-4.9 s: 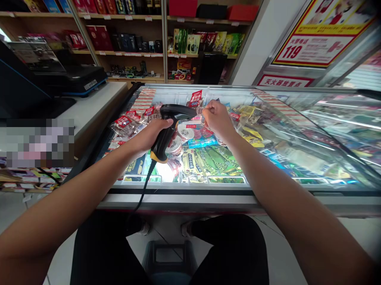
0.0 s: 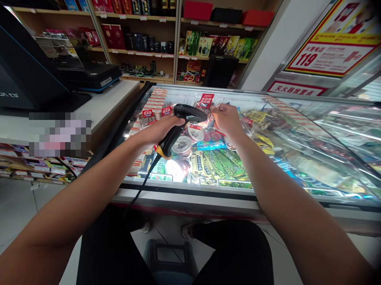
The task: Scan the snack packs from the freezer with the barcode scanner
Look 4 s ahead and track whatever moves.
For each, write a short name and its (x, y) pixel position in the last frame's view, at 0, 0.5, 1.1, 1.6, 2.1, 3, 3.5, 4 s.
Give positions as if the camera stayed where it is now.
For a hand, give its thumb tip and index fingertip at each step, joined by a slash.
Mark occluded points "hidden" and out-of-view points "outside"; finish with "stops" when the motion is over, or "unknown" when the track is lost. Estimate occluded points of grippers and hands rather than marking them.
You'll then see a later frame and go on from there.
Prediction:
black and yellow barcode scanner: (178, 126) (170, 118) (168, 120) (166, 118) (166, 112) (167, 114) (165, 117) (168, 120)
clear snack pack with red label: (201, 112) (223, 111) (227, 118) (227, 118) (227, 118) hidden hidden hidden
clear snack pack with red label: hidden (180, 120) (180, 123) (178, 126) (186, 114) (195, 108) (220, 119) (220, 119)
left hand: (185, 118)/(183, 130) (176, 111)/(174, 119) (173, 112)/(173, 120) (171, 109)/(172, 117) (168, 99)/(175, 110) (170, 102)/(175, 108) (170, 107)/(172, 111) (173, 111)/(175, 117)
right hand: (212, 108)/(214, 117) (232, 102)/(234, 109) (185, 121)/(184, 123) (178, 123)/(181, 126) (200, 109)/(203, 113) (210, 102)/(212, 108) (237, 108)/(236, 108) (187, 120)/(188, 121)

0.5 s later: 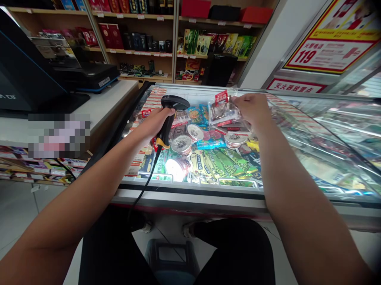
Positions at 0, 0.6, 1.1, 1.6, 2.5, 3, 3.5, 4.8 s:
clear snack pack with red label: (223, 110) (226, 117) (226, 117) (226, 117) hidden hidden hidden hidden
clear snack pack with red label: (180, 120) (179, 122) (177, 125) (185, 114) (194, 107) (220, 118) (220, 118) hidden
left hand: (176, 110)/(174, 118) (172, 112)/(172, 119) (170, 109)/(172, 116) (167, 99)/(174, 109) (169, 102)/(174, 108) (169, 106)/(171, 111) (173, 111)/(174, 117) (170, 106)/(176, 111)
right hand: (231, 101)/(233, 107) (185, 120)/(184, 122) (178, 122)/(181, 125) (199, 108)/(202, 113) (209, 101)/(211, 107) (236, 107)/(235, 107) (186, 119)/(188, 120) (195, 117)/(197, 115)

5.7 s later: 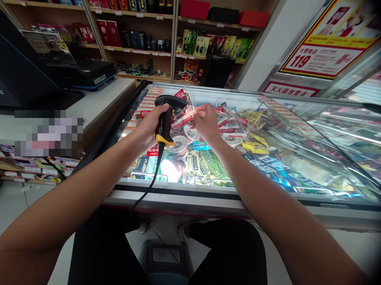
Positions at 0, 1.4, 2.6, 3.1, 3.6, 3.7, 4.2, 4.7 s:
clear snack pack with red label: (184, 109) (190, 112) (218, 120) (231, 122) (231, 122) (231, 122) (231, 122) hidden
clear snack pack with red label: hidden hidden (177, 117) (177, 121) (182, 116) (185, 114) (208, 117) (226, 119)
left hand: (169, 103)/(174, 112) (172, 103)/(180, 115) (168, 103)/(170, 111) (168, 108)/(169, 113) (170, 109)/(171, 118) (174, 110)/(176, 121) unknown
right hand: (194, 113)/(197, 112) (201, 107)/(201, 109) (210, 125)/(214, 113) (186, 119)/(185, 116) (184, 117)/(186, 123) (190, 112)/(189, 121) unknown

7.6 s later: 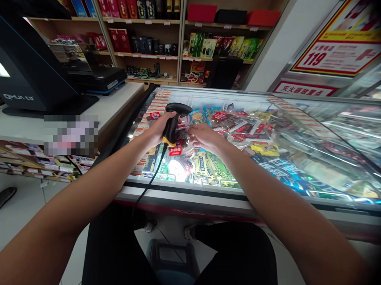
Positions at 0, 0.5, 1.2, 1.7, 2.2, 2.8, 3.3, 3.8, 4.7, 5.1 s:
black and yellow barcode scanner: (173, 121) (174, 121) (153, 115) (169, 120) (177, 122) (180, 126) (175, 119) (200, 121) (211, 127) (211, 126)
clear snack pack with red label: (178, 141) (197, 127) (205, 127) hidden hidden hidden hidden hidden hidden hidden
clear snack pack with red label: hidden hidden hidden (181, 127) (195, 128) (198, 134) stops
clear snack pack with red label: hidden hidden hidden hidden hidden (201, 119) (200, 122) (196, 123) (187, 124) (175, 117)
left hand: (176, 111)/(178, 120) (179, 112)/(181, 121) (159, 108)/(158, 114) (173, 113)/(175, 120) (182, 113)/(184, 120) (189, 117)/(187, 128) (181, 112)/(181, 117) (188, 127)/(195, 118) (187, 126)/(186, 125) (172, 118)/(171, 114)
right hand: (186, 130)/(187, 132) (207, 116)/(207, 119) (216, 119)/(218, 114) (188, 126)/(188, 123) (198, 119)/(202, 121) (206, 118)/(209, 118) (208, 115)/(209, 112) (189, 114)/(188, 115) (199, 126)/(196, 122) (198, 128)/(195, 122)

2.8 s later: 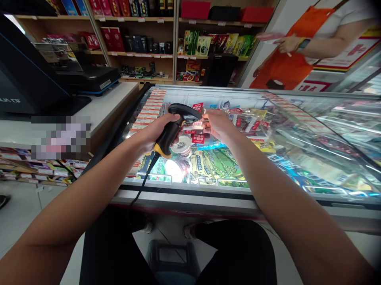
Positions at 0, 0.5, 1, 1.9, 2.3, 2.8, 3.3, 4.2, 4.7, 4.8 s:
black and yellow barcode scanner: (174, 126) (169, 118) (195, 119) (207, 126) (206, 125) (210, 133) (215, 126) (214, 129) (221, 128) (219, 128)
clear snack pack with red label: (197, 133) (197, 133) (197, 133) (197, 133) (197, 133) (197, 133) (197, 133) (186, 133) (161, 125) (159, 125)
clear snack pack with red label: (195, 117) (195, 121) (190, 122) (181, 123) (168, 117) (159, 112) (146, 121) (139, 126) stops
left hand: (182, 116)/(181, 127) (174, 111)/(175, 116) (183, 127)/(190, 116) (182, 125)/(181, 125) (167, 117)/(165, 113) (157, 113)/(155, 108) (149, 119)/(144, 107) (200, 162)/(201, 141) (183, 142)/(177, 132) (191, 150)/(189, 138)
right hand: (201, 116)/(204, 117) (203, 114)/(204, 110) (183, 113)/(182, 114) (194, 125)/(191, 121) (193, 127)/(190, 121) (195, 130)/(202, 136) (199, 126)/(203, 126) (200, 121)/(206, 129) (203, 128)/(212, 133) (201, 126)/(208, 131)

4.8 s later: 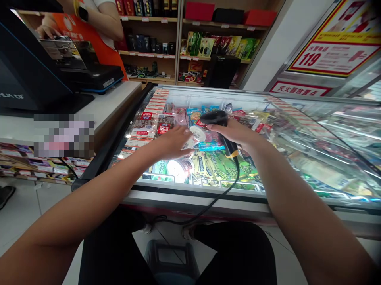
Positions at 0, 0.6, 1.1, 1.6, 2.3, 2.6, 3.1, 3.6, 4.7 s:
black and yellow barcode scanner: (223, 130) (220, 131) (218, 137) (216, 138) (224, 132) (217, 130) (221, 134) (221, 133) (226, 129)
clear snack pack with red label: (196, 129) (196, 131) (183, 129) (183, 127) (169, 124) stops
clear snack pack with red label: hidden hidden hidden hidden hidden (199, 130) (189, 126) (187, 125) (179, 120)
left hand: (194, 151)/(192, 139) (204, 162)/(206, 144) (178, 138)/(182, 129) (177, 137)/(181, 127) (172, 131)/(168, 127) (195, 152)/(201, 141) (200, 153)/(195, 133) (200, 150)/(193, 131) (205, 162)/(207, 142)
right hand: (205, 127)/(212, 132) (204, 127)/(208, 127) (203, 125)/(202, 135) (200, 127)/(201, 136) (207, 129)/(213, 133) (204, 122)/(203, 127) (207, 121)/(208, 133) (207, 120)/(209, 133) (210, 121)/(215, 128)

